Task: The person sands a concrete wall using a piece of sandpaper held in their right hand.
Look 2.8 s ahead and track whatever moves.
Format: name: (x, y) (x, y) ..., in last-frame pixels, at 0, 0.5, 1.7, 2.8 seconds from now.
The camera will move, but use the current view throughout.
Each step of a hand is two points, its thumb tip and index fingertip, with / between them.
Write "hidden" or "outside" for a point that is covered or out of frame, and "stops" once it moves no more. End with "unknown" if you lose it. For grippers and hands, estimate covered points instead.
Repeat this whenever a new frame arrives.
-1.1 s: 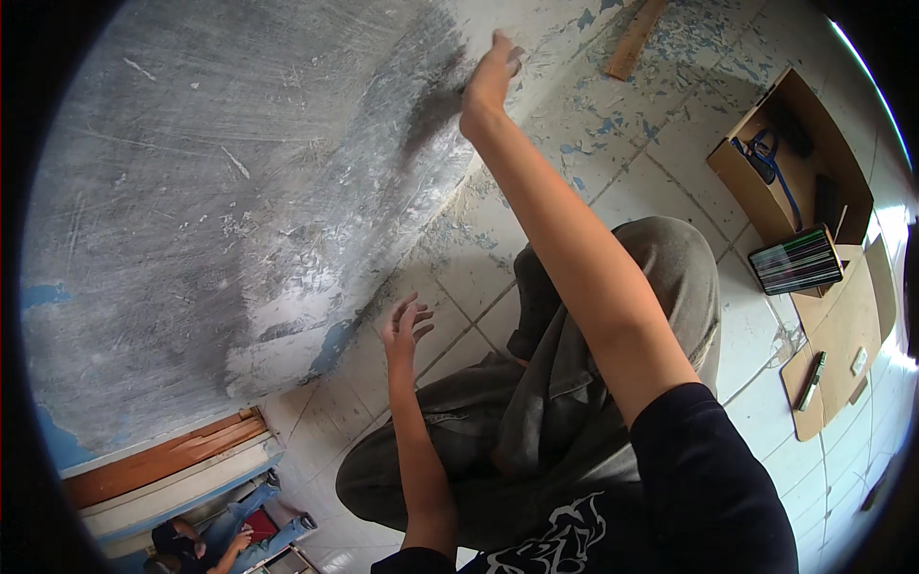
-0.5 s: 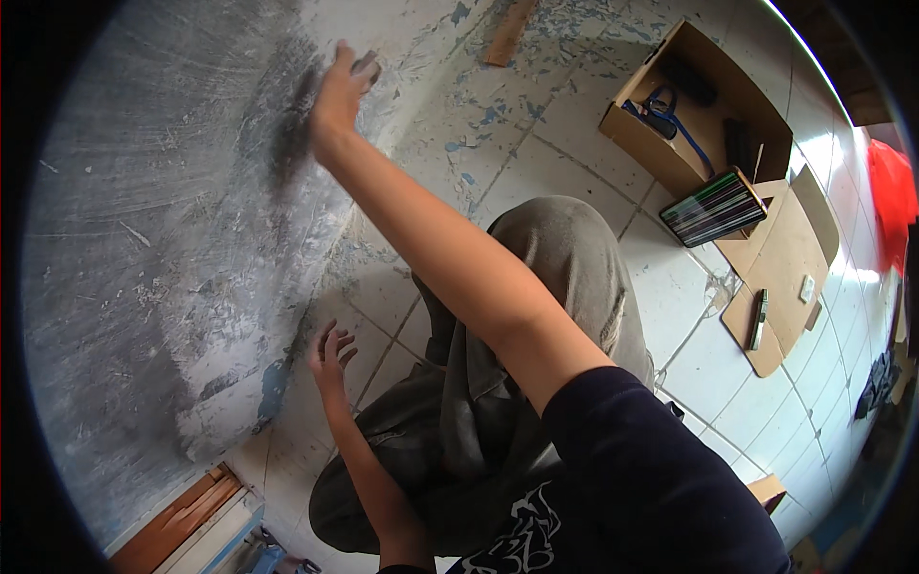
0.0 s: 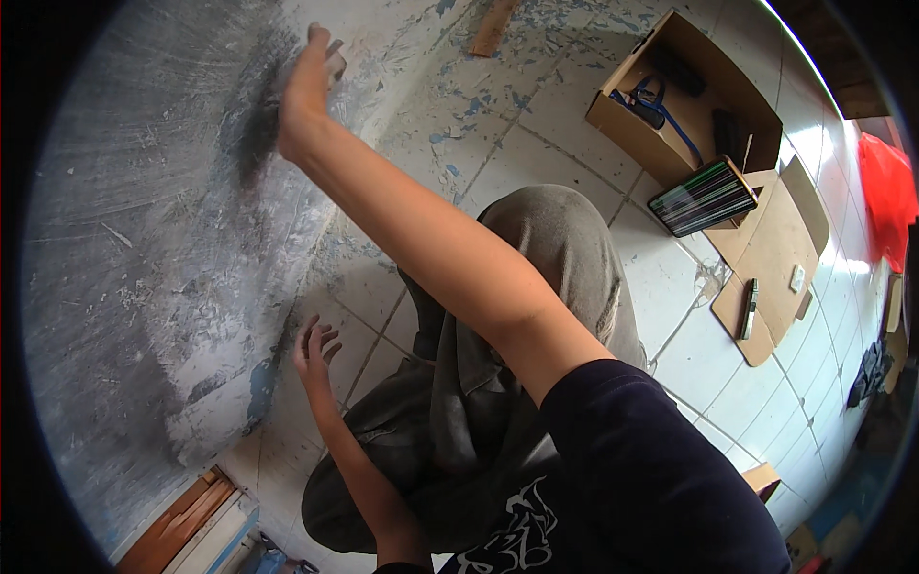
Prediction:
small piece of sandpaper: (332, 60) (360, 64) (342, 47) hidden
right hand: (325, 33)/(348, 54) (344, 35)/(361, 58) (330, 23)/(354, 41) (308, 15)/(337, 31)

